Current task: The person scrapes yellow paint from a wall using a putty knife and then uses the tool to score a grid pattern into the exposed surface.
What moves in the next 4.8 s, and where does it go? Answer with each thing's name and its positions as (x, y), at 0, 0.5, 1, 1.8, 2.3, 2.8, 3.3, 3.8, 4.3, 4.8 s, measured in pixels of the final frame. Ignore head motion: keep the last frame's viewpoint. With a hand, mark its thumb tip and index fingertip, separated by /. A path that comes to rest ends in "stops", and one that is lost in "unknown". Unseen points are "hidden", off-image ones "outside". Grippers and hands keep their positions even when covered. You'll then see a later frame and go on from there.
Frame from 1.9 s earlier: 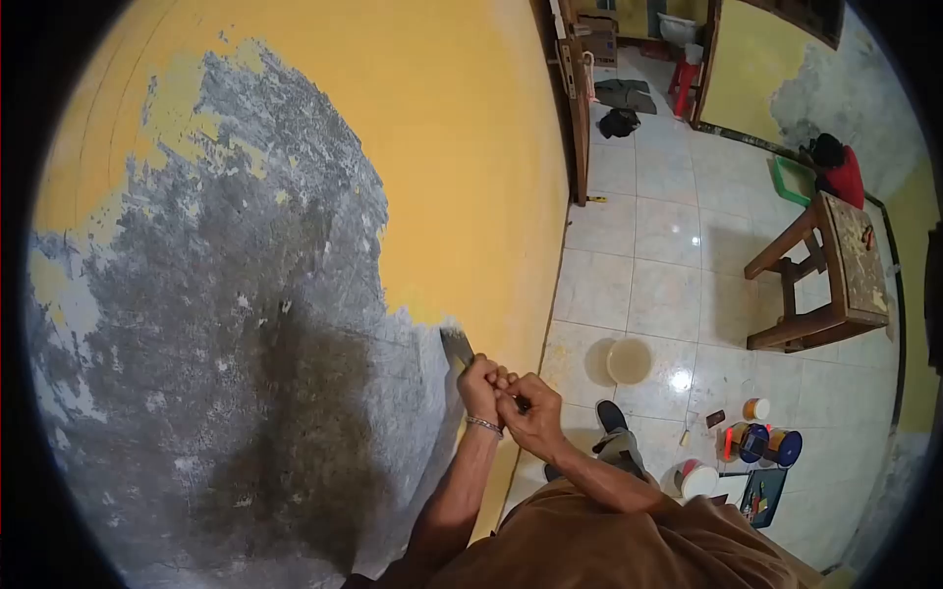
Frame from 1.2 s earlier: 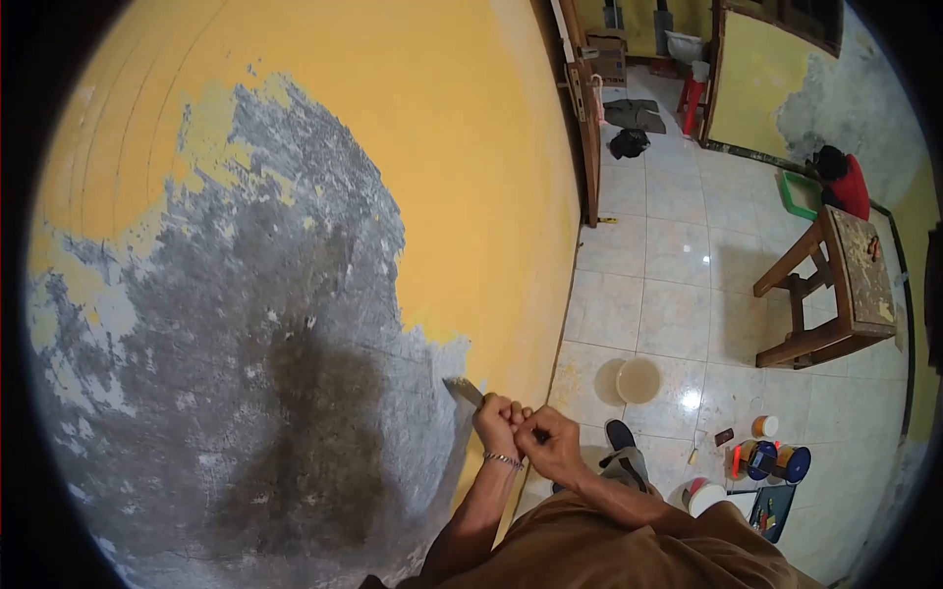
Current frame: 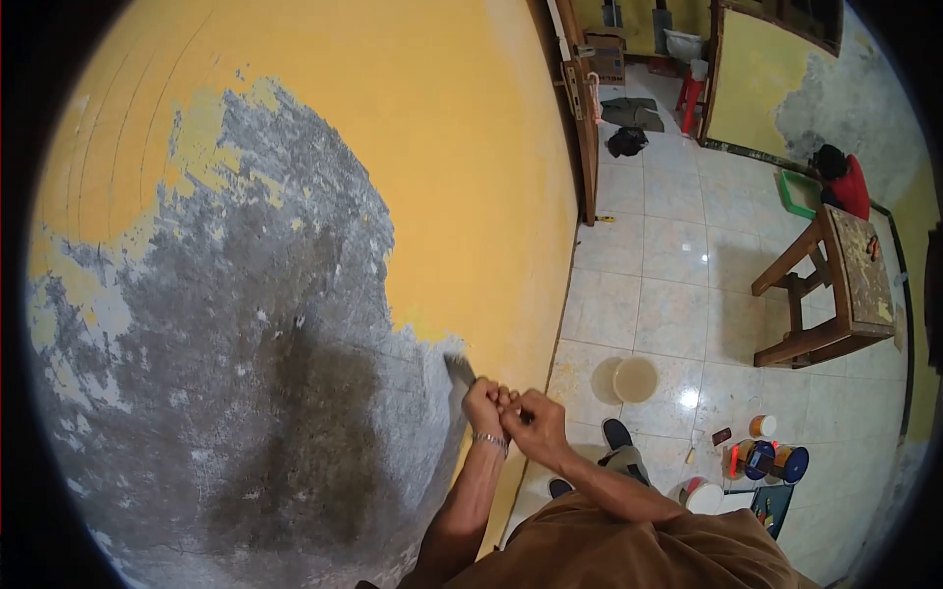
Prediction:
metal putty knife: (464, 373) (464, 375) (471, 376) (472, 328) (494, 320) (467, 404) (467, 407) (468, 401) (471, 385) (468, 369)
left hand: (491, 380)/(487, 395) (491, 374)/(486, 391) (496, 381)/(492, 396) (496, 336)/(493, 349) (520, 325)/(515, 335) (496, 405)/(490, 418) (490, 406)/(485, 421) (498, 403)/(490, 418) (497, 402)/(492, 416) (493, 378)/(486, 393)
right hand: (508, 409)/(514, 410) (505, 395)/(513, 398) (510, 411)/(516, 412) (504, 361)/(510, 365) (521, 350)/(525, 353) (504, 439)/(507, 437) (506, 430)/(512, 433) (511, 435)/(516, 434) (511, 429)/(515, 432) (505, 406)/(510, 408)

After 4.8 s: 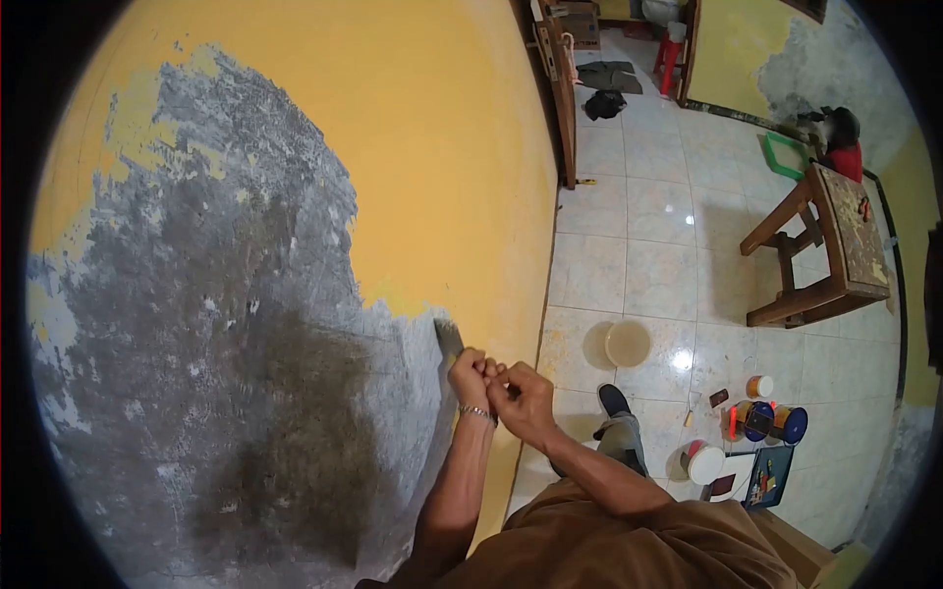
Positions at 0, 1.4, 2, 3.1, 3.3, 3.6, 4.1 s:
metal putty knife: (452, 343) (456, 379) (457, 370) stops
left hand: (480, 351)/(473, 368) (485, 379)/(481, 396) (487, 369)/(482, 387) (485, 367)/(484, 379) (484, 365)/(480, 377) (484, 369)/(479, 383) (490, 368)/(487, 383)
right hand: (495, 381)/(501, 383) (505, 410)/(508, 414) (506, 400)/(509, 401) (484, 398)/(491, 395) (487, 385)/(495, 386) (487, 396)/(494, 398) (494, 394)/(502, 393)

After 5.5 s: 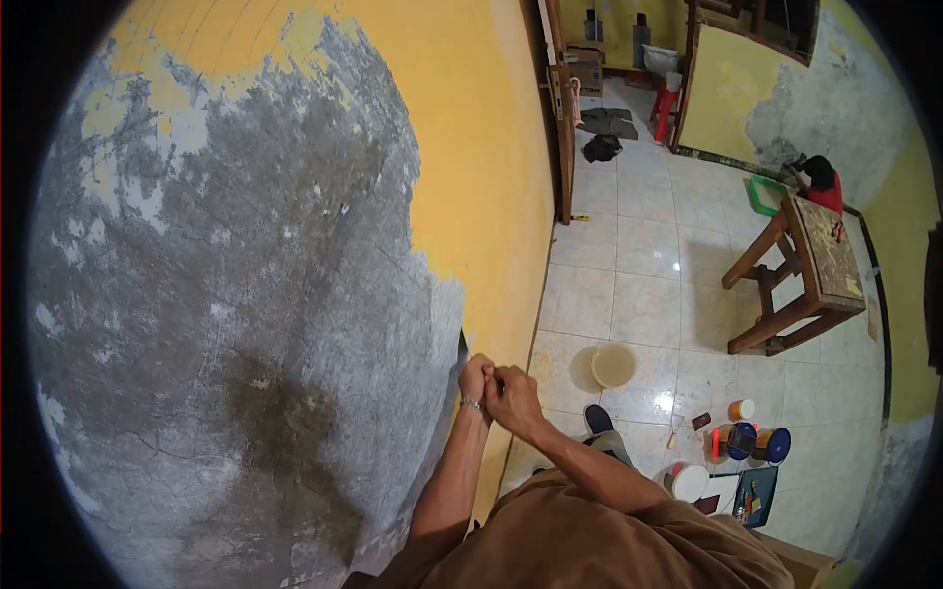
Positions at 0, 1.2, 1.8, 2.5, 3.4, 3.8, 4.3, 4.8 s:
metal putty knife: (467, 349) (475, 339) (477, 348) (468, 358) (473, 349) (478, 323) (484, 343) (472, 351)
left hand: (489, 359)/(487, 369) (496, 347)/(494, 355) (501, 351)/(502, 361) (489, 358)/(494, 360) (489, 352)/(488, 359) (489, 334)/(488, 342) (502, 351)/(504, 357) (490, 343)/(495, 352)
right hand: (492, 378)/(494, 373) (499, 359)/(504, 360) (508, 364)/(512, 364) (504, 392)/(501, 382) (508, 380)/(507, 375) (510, 354)/(508, 352) (522, 372)/(521, 363) (504, 379)/(499, 367)

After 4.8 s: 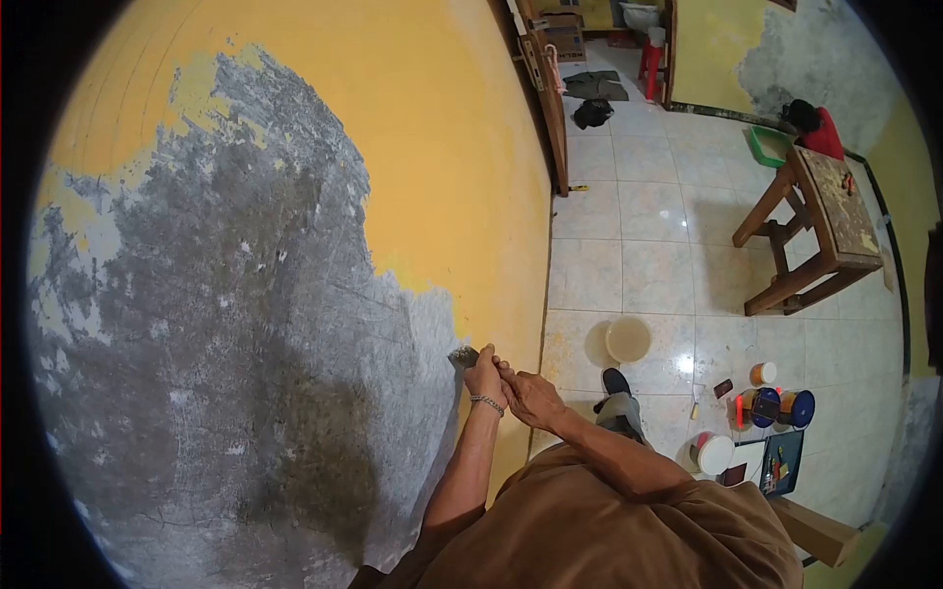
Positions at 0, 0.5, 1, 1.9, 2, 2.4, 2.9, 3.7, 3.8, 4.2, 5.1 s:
metal putty knife: (467, 358) (464, 352) (470, 345) (472, 331) (468, 338) (477, 328) (474, 354) (471, 346) (475, 339) (469, 348) (466, 344)
left hand: (487, 345)/(493, 354) (477, 344)/(488, 350) (484, 344)/(492, 349) (487, 331)/(493, 341) (482, 333)/(490, 342) (497, 325)/(501, 339) (494, 352)/(497, 364) stops
right hand: (503, 385)/(497, 372) (503, 380)/(499, 372) (505, 372)/(500, 361) (501, 356)/(497, 351) (503, 360)/(499, 353) (509, 365)/(505, 347) (497, 379)/(499, 369) (495, 370)/(496, 363) stops

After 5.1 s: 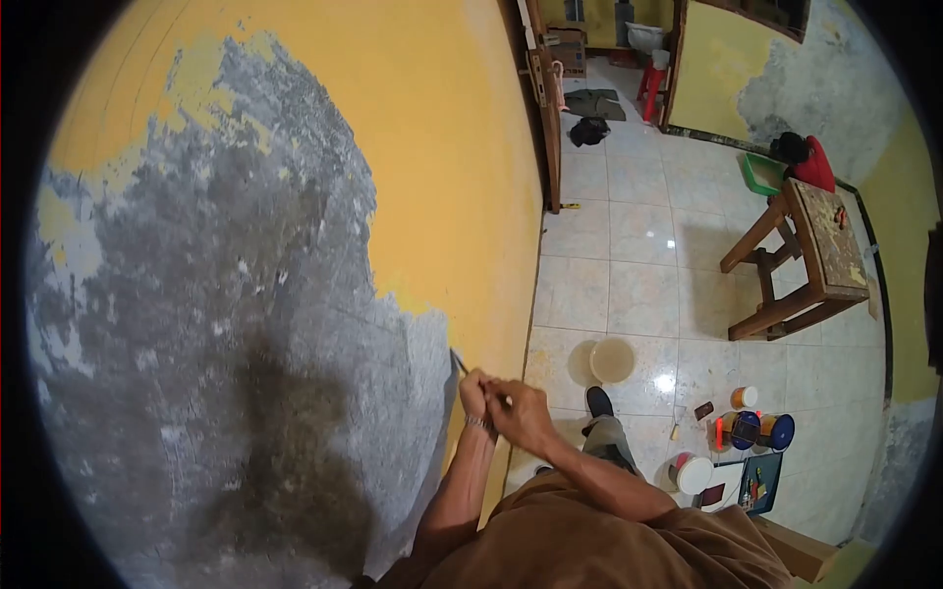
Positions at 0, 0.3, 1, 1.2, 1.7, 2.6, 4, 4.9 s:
metal putty knife: (461, 367) (460, 364) (464, 347) (463, 358) (459, 354) (457, 356) (485, 353) (462, 378)
left hand: (483, 373)/(479, 388) (482, 370)/(478, 384) (485, 361)/(481, 371) (484, 366)/(481, 378) (479, 364)/(474, 374) (474, 367)/(469, 381) (469, 468)/(480, 464) (474, 376)/(482, 381)
right hand: (491, 395)/(491, 388) (491, 392)/(491, 386) (491, 378)/(490, 371) (493, 389)/(492, 380) (490, 389)/(489, 381) (483, 393)/(484, 386) (499, 370)/(502, 363) (496, 417)/(496, 404)

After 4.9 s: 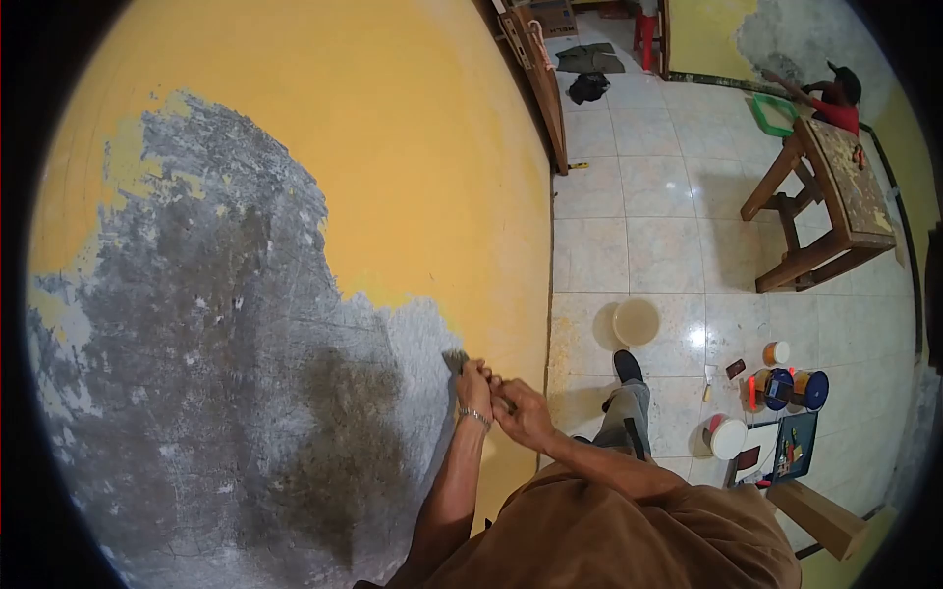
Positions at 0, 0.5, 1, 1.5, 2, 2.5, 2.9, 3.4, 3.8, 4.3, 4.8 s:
metal putty knife: (460, 362) (461, 359) (465, 352) (466, 334) (462, 338) (456, 347) (454, 327) (450, 338) (451, 321) (448, 313) (466, 345)
left hand: (473, 359)/(483, 363) (475, 351)/(486, 353) (482, 340)/(488, 345) (486, 329)/(491, 333) (480, 332)/(484, 336) (475, 339)/(481, 341) (474, 322)/(479, 327) (471, 330)/(475, 334) (471, 315)/(477, 320) (470, 308)/(474, 312) (485, 338)/(491, 344)
right hand: (495, 401)/(494, 387) (501, 389)/(503, 375) (508, 383)/(509, 370) (509, 365)/(509, 352) (505, 368)/(505, 358) (502, 377)/(500, 364) (496, 363)/(497, 350) (497, 370)/(496, 359) (494, 357)/(495, 344) (491, 350)/(491, 337) (507, 375)/(509, 364)

